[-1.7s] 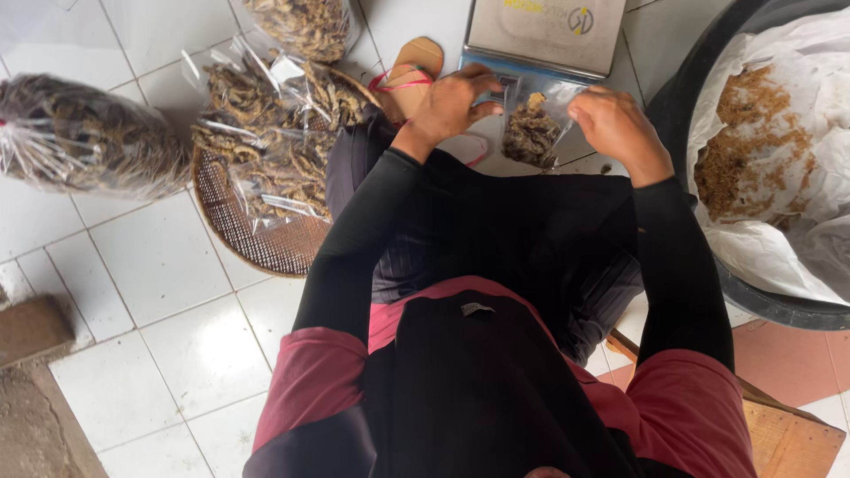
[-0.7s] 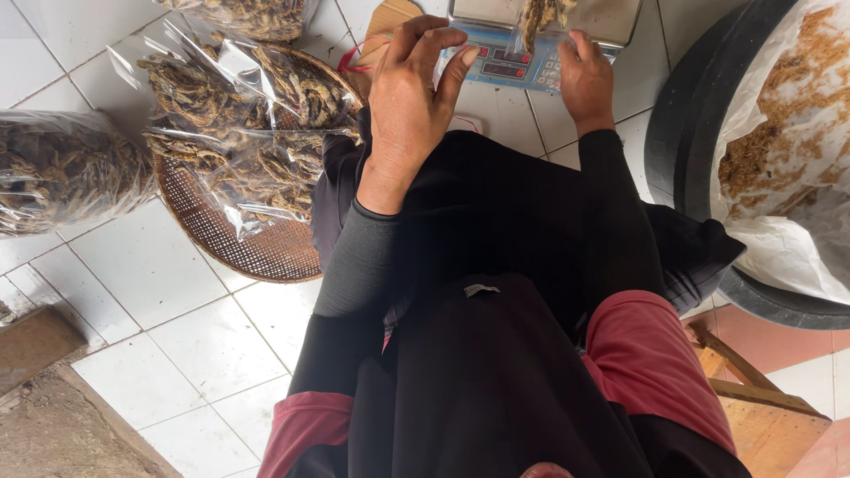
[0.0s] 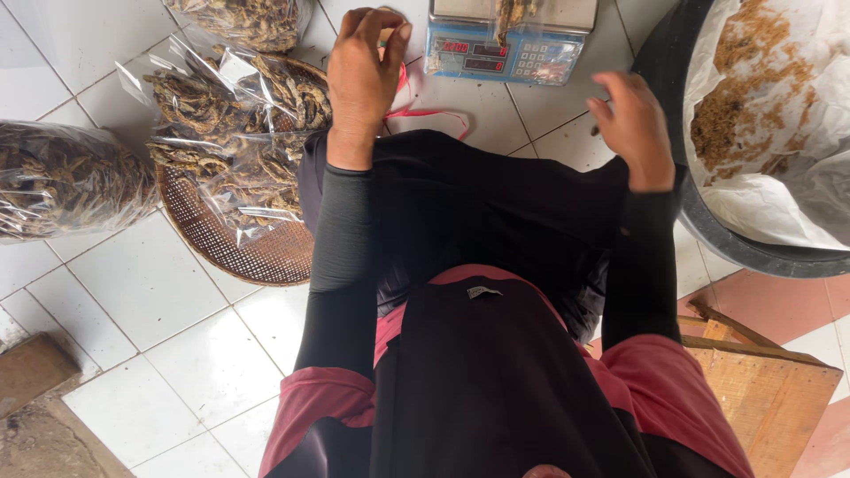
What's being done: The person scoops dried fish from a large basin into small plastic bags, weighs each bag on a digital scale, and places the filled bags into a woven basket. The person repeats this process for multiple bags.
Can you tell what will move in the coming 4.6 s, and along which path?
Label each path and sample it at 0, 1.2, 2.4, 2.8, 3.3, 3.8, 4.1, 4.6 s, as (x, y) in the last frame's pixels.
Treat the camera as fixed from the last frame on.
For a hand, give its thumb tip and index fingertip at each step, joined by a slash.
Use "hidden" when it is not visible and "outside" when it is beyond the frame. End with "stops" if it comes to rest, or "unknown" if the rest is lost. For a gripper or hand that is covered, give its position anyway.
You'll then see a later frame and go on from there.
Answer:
small clear bag of dried fish: (513, 16) (513, 16) (519, 6) (550, 124) (524, 257) (523, 277) (524, 272) (532, 281)
left hand: (408, 26)/(398, 22) (419, 131)/(417, 131) (488, 184)/(484, 171) (488, 178)/(474, 95) (482, 283)/(507, 228) (488, 306)/(514, 253) (489, 304)/(514, 253) (496, 309)/(524, 253)
right hand: (592, 108)/(601, 86) (578, 100)/(587, 89) (542, 22)/(539, 23) (602, 67)/(607, 74) (576, 235)/(570, 223) (547, 258)/(553, 241) (556, 260)/(551, 235) (574, 287)/(593, 287)

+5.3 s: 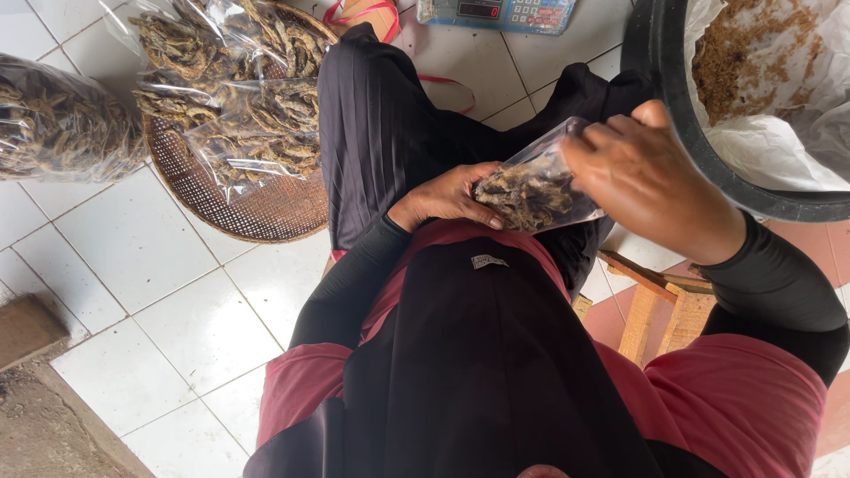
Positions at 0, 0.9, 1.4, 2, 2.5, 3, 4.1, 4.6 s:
small clear bag of dried fish: (535, 189) (540, 184) (527, 179) (519, 180) (227, 147) (251, 177) hidden hidden
black basin with brown crumbs: (760, 77) (760, 77) (760, 77) (760, 77) (760, 77) (760, 77) (830, 20) outside
left hand: (500, 226)/(523, 178) (500, 219)/(523, 170) (504, 218)/(525, 162) (495, 175)/(503, 165) (228, 170)/(225, 168) (275, 190)/(272, 188) (291, 121)/(290, 114) (579, 55)/(576, 40)
right hand: (574, 173)/(583, 170) (624, 168)/(636, 147) (564, 180)/(584, 155) (551, 187)/(567, 158) (712, 139)/(737, 135) (724, 151)/(705, 188) (701, 155)/(689, 173) (699, 185)/(682, 218)

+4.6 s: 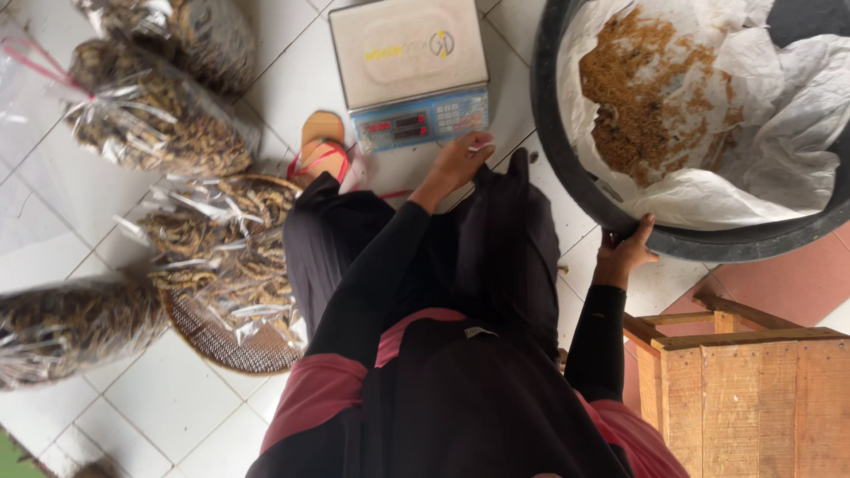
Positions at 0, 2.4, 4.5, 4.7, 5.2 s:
black basin with brown crumbs: (711, 106) hidden outside outside hidden
left hand: (492, 147)/(488, 133) (349, 184)/(339, 164) (398, 136)/(395, 113) (415, 208)/(411, 186) (362, 249)/(330, 218)
right hand: (653, 216)/(654, 244) outside (571, 192)/(558, 156) (556, 201)/(549, 168) (513, 224)/(512, 195)

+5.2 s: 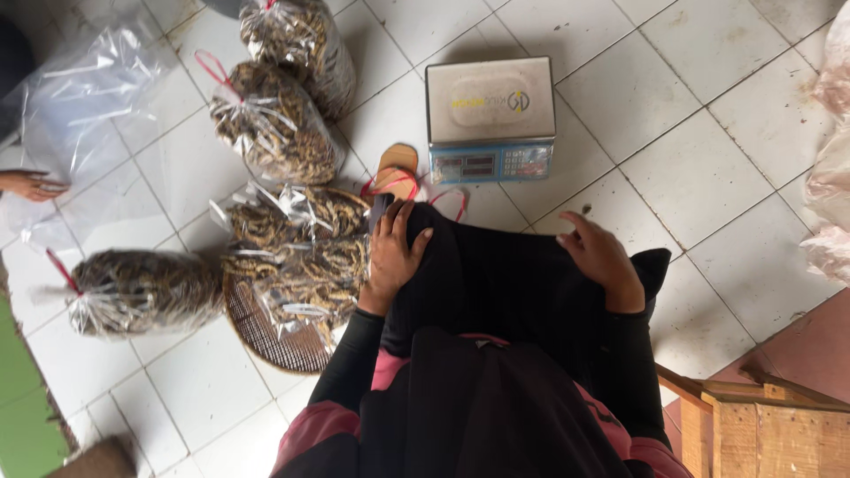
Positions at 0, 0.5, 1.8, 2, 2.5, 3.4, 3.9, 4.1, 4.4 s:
left hand: (430, 232)/(410, 201) (415, 264)/(402, 243) (357, 364)/(339, 373) (342, 345)/(321, 359) (301, 286)/(269, 293) (296, 263)/(293, 266) (385, 296)/(387, 290) (408, 298)/(403, 288) (308, 211)/(294, 205)
right hand: (561, 237)/(564, 213) (588, 237)/(593, 216) (584, 225)/(583, 208) (587, 226)/(589, 212) (603, 234)/(609, 221) (601, 236)/(605, 222) (578, 231)/(582, 216) (571, 231)/(574, 215) (565, 233)/(568, 216)

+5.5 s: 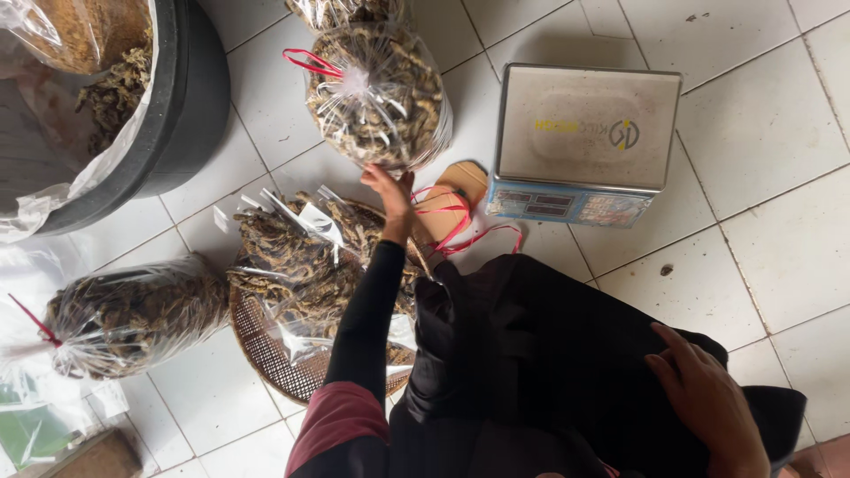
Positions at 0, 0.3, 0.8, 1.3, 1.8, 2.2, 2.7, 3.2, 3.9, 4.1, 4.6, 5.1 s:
black basin of dried fish: (86, 100) (86, 100) (86, 100) (86, 100) (86, 100) (86, 100) (181, 82) (238, 112) (366, 155) (348, 156) stops
large fish bag with red tie: (379, 100) (438, 44) outside hidden hidden hidden hidden hidden hidden hidden hidden hidden
large fish bag with red tie: (343, 11) (343, 11) (343, 11) (343, 11) outside hidden hidden hidden hidden hidden hidden hidden
tan sandal with pink straps: (449, 202) (449, 202) (449, 202) (449, 202) (449, 202) (449, 202) (449, 202) (449, 202) (449, 202) (449, 202) (449, 202) (432, 209)
left hand: (369, 164)/(369, 167) (454, 107)/(440, 111) (412, 92)/(400, 94) outside (313, 35)/(297, 34) outside (308, 66)/(266, 49) (380, 142)/(361, 127) (424, 227)/(405, 202) (425, 299)/(413, 285) (537, 398)/(521, 356) (492, 375)/(472, 351)
right hand: (651, 359)/(659, 326) (644, 357)/(651, 316) (635, 350)/(633, 306) (632, 328)/(634, 287) (644, 342)/(651, 309) (640, 329)/(644, 295) (640, 342)/(646, 308) (648, 330)/(655, 296) (658, 364)/(663, 330) (673, 357)/(682, 328) (562, 275)/(561, 258) (427, 203)/(422, 183)

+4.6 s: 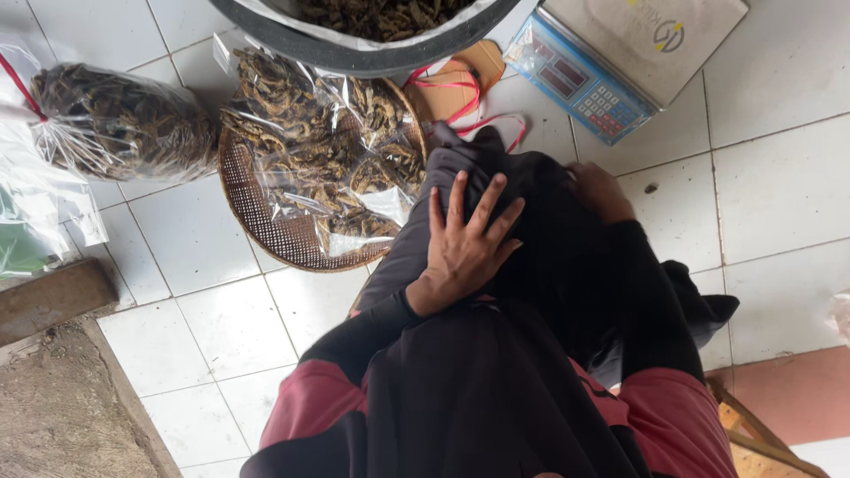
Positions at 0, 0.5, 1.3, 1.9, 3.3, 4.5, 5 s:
digital scale: (624, 53) (624, 53) (640, 19) (627, 2) (562, 111) stops
tan sandal with pink straps: (454, 84) (447, 93) (474, 143) stops
small clear bag of dried fish: (385, 179) (385, 179) (385, 179) (385, 179) (380, 189) (396, 111) (416, 145)
left hand: (516, 246)/(513, 201) (479, 222)/(466, 191) (478, 229)/(473, 201) (481, 187)/(473, 162) (431, 222)/(429, 195) (404, 42)/(410, 34) (452, 82)/(430, 58)
right hand: (560, 181)/(563, 166) (444, 87)/(443, 64) (562, 1)/outside outside (548, 230)/(561, 213) (469, 161)/(476, 110) (478, 114)/(490, 112)

